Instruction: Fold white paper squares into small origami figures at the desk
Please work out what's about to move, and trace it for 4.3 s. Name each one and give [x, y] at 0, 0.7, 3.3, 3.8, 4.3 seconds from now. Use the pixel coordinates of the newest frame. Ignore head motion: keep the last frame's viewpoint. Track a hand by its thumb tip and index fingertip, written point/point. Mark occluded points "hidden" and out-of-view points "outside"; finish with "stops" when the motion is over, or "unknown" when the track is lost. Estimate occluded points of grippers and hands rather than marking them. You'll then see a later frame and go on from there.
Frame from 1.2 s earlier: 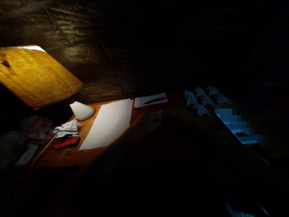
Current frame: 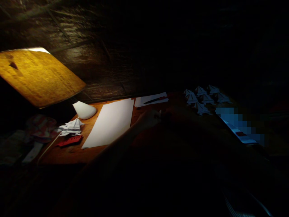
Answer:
left hand: [159, 121]/[159, 122] [157, 120]/[159, 121] [158, 120]/[156, 117] stops
right hand: [167, 119]/[164, 121] [165, 119]/[166, 119] [165, 111]/[166, 110] [165, 106]/[167, 106] [164, 104]/[167, 106]

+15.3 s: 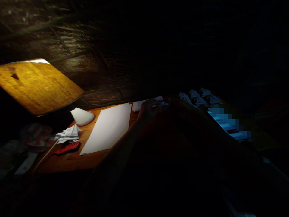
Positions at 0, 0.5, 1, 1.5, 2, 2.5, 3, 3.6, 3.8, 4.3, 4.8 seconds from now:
left hand: [161, 107]/[161, 106] [162, 106]/[160, 105] [162, 103]/[160, 105] [162, 103]/[159, 103] [162, 105]/[156, 108] [159, 101]/[157, 105] [159, 102]/[157, 106] [159, 102]/[158, 103] [159, 103]/[159, 105] [157, 104]/[156, 107] [159, 101]/[157, 107]

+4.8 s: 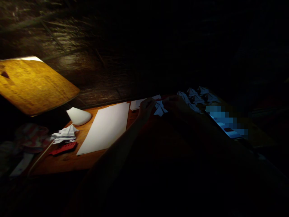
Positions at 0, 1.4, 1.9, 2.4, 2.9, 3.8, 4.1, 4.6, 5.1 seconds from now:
small white origami figure: [160, 108] [159, 111] [159, 110] [162, 108] [159, 108] [161, 103] [160, 104] [159, 104] [159, 101]
left hand: [157, 100]/[154, 106] [162, 102]/[159, 106] [160, 102]/[160, 106] [161, 102]/[161, 103] [159, 102]/[157, 104] [160, 100]/[160, 103] [160, 100]/[158, 106] [158, 101]/[157, 105] unknown
right hand: [162, 102]/[166, 104] [162, 102]/[166, 103] [160, 104]/[162, 102] [163, 100]/[168, 102] [161, 102]/[162, 102] [163, 97]/[165, 97] [161, 100]/[163, 99] stops

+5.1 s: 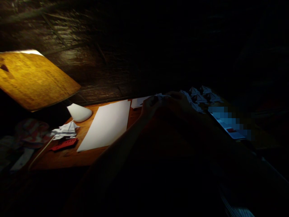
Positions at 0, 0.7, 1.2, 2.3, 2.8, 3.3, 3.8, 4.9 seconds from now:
right hand: [164, 98]/[166, 98] [162, 104]/[164, 102] [162, 101]/[166, 97] [163, 102]/[167, 95] [165, 97]/[169, 94] [163, 98]/[166, 97] [162, 100]/[166, 103] [161, 103]/[166, 104]

